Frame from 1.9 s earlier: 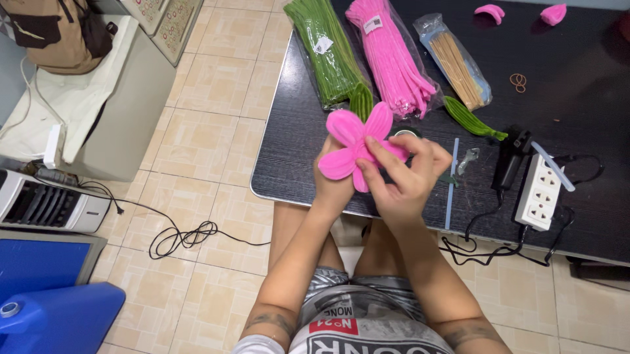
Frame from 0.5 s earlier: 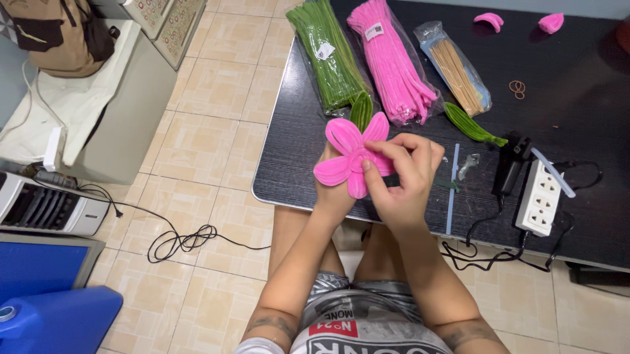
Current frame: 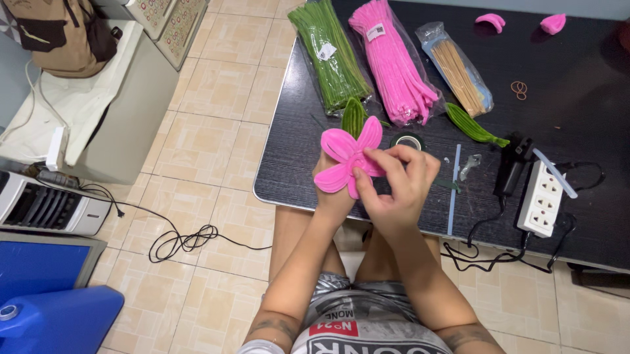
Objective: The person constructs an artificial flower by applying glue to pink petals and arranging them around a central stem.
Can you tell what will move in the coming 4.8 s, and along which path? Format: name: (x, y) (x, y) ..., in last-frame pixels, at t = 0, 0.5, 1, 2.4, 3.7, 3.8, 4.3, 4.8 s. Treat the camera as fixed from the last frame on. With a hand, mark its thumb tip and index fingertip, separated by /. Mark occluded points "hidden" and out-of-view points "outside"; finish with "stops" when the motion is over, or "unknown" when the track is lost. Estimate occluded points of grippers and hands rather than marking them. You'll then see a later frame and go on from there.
pink pipe-cleaner flower with stem: (352, 159) (347, 155) (359, 158) (329, 153) (392, 136) (389, 137) (390, 146) (386, 152)
small pink pipe-cleaner coil: (358, 162) (350, 155) (363, 163) (377, 184) (384, 187) (384, 187) hidden hidden
black hot glue gun: (514, 164) (514, 164) (514, 164) (514, 164) (583, 148) (582, 149) (467, 186) (438, 184)
left hand: (365, 161)/(354, 145) (361, 156)/(347, 132) (369, 158)/(356, 139) (338, 155)/(321, 128) (385, 150)/(396, 144) (377, 148)/(388, 134) (395, 169)/(387, 129) (394, 162)/(395, 138)
right hand: (358, 168)/(369, 151) (369, 175)/(384, 166) (360, 170)/(375, 156) (378, 179)/(379, 175) (547, 159)/(574, 151) (549, 167)/(571, 156) (430, 205)/(447, 191) (412, 200)/(424, 182)

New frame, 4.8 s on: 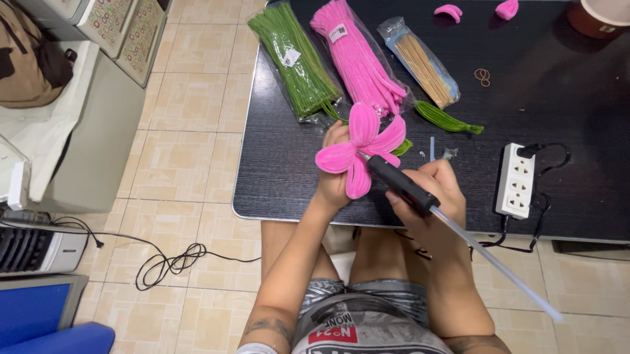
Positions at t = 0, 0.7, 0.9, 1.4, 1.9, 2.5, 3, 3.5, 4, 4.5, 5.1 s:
right hand: (388, 196)/(397, 177) (384, 191)/(392, 179) (385, 190)/(394, 178) (391, 188)/(404, 180) (392, 191)/(407, 186) (390, 197)/(401, 185) (383, 195)/(391, 181) (381, 197)/(392, 187) (384, 201)/(397, 196) (397, 199)/(414, 199) (397, 192)/(409, 184)

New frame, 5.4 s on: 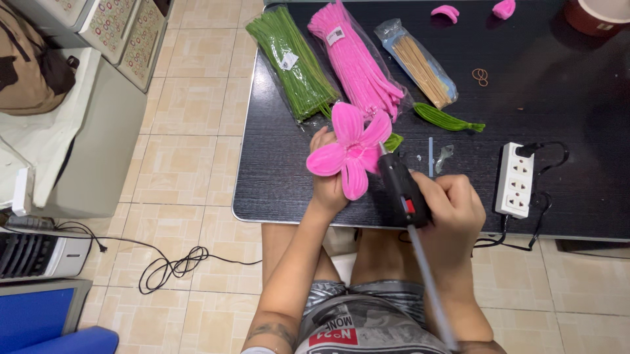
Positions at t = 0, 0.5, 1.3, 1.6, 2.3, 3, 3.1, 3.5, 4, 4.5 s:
pink pipe-cleaner flower with stem: (350, 150) (358, 156) (328, 154) (321, 156) (334, 156) (344, 160) stops
small pink pipe-cleaner coil: hidden hidden (364, 177) (363, 183) (396, 174) (348, 161) stops
black hot glue gun: (402, 189) (495, 136) (477, 151) stops
left hand: (356, 161)/(354, 142) (363, 173)/(362, 155) (335, 167)/(332, 150) (329, 168)/(324, 150) (339, 163)/(336, 146) (354, 166)/(352, 148) (354, 164)/(351, 146) (357, 172)/(356, 152) (356, 166)/(353, 142) (359, 167)/(354, 145)
right hand: (408, 192)/(414, 172) (485, 136)/(500, 142) (379, 178)/(381, 173) (362, 183)/(368, 178) (400, 178)/(411, 172) (357, 183)/(352, 167) (365, 183)/(354, 163) (344, 199)/(335, 162) (350, 203)/(356, 164) (351, 210)/(349, 168)

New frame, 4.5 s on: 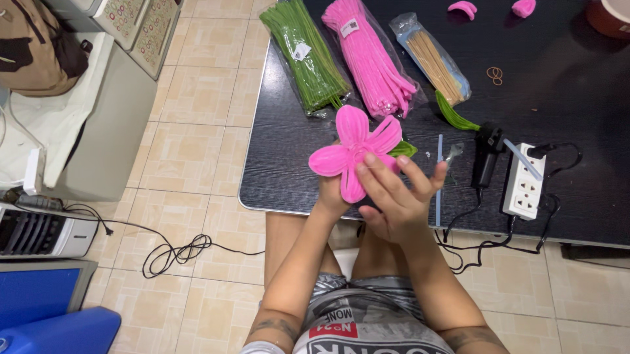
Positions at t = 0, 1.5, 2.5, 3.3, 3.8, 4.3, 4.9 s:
pink pipe-cleaner flower with stem: (355, 154) (347, 145) (344, 151) (343, 151) (350, 145) stops
small pink pipe-cleaner coil: (360, 157) (348, 149) (347, 152) (346, 152) (350, 148) (347, 149) (344, 147)
left hand: (368, 165)/(364, 142) (336, 155)/(331, 129) (342, 158)/(342, 142) (339, 150)/(341, 142) (346, 156)/(337, 134) (340, 156)/(340, 149) (338, 153)/(338, 147)
right hand: (359, 207)/(358, 164) (407, 152)/(383, 143) (352, 157)/(355, 145) (352, 155)/(353, 146) (358, 153)/(360, 142) (354, 155)/(357, 148) (349, 160)/(356, 147)

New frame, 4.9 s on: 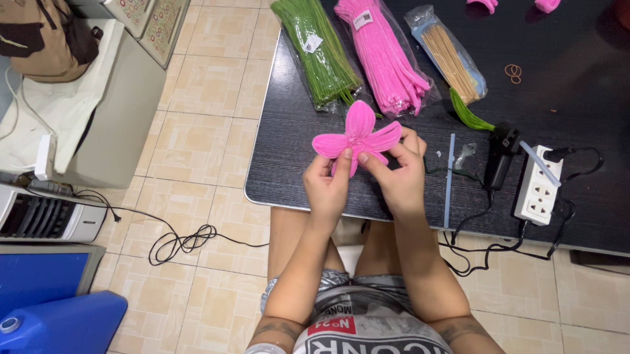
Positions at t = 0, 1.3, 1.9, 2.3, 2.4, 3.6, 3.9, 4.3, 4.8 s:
pink pipe-cleaner flower with stem: (357, 142) (357, 151) (371, 140) (355, 132) (338, 123) (287, 183) (292, 173) (305, 165) (285, 165)
small pink pipe-cleaner coil: (355, 146) (359, 150) (372, 141) (357, 133) (338, 122) (288, 183) (292, 171) (307, 165) (292, 165)
left hand: (348, 151)/(349, 145) (356, 151)/(350, 151) (332, 159)/(339, 129) (348, 153)/(347, 136) (326, 141)/(335, 127) (285, 191)/(277, 179) (287, 186)/(273, 176) (275, 188)/(265, 179) (252, 185)/(258, 177)
right hand: (359, 159)/(368, 145) (362, 153)/(371, 144) (377, 150)/(380, 134) (434, 143)/(396, 134) (442, 137)/(421, 130) (308, 180)/(307, 170) (303, 173)/(298, 171) (295, 179)/(299, 161) (274, 189)/(283, 165)

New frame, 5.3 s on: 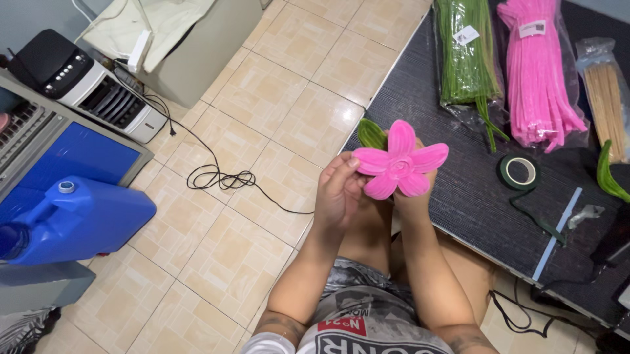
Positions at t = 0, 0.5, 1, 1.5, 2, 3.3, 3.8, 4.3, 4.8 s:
pink pipe-cleaner flower with stem: (399, 163) (422, 166) (428, 175) (433, 180) (435, 176) (424, 186) (421, 184) (421, 176) (421, 175)
small pink pipe-cleaner coil: (399, 168) hidden hidden hidden hidden hidden hidden (421, 184) hidden
left hand: (353, 157)/(362, 154) (395, 155)/(400, 153) (422, 164)/(424, 160) (421, 161)/(426, 159) (432, 170)/(432, 161) (417, 160)/(427, 160) (414, 160)/(419, 156) (398, 148)/(401, 148) (430, 175)/(425, 154)
right hand: (381, 160)/(394, 137) (463, 162)/(469, 143) (432, 173)/(437, 165) (438, 177)/(444, 168) (440, 167)/(442, 163) (433, 168)/(432, 171) (429, 165)/(431, 168) (461, 163)/(456, 152) (451, 167)/(446, 158)

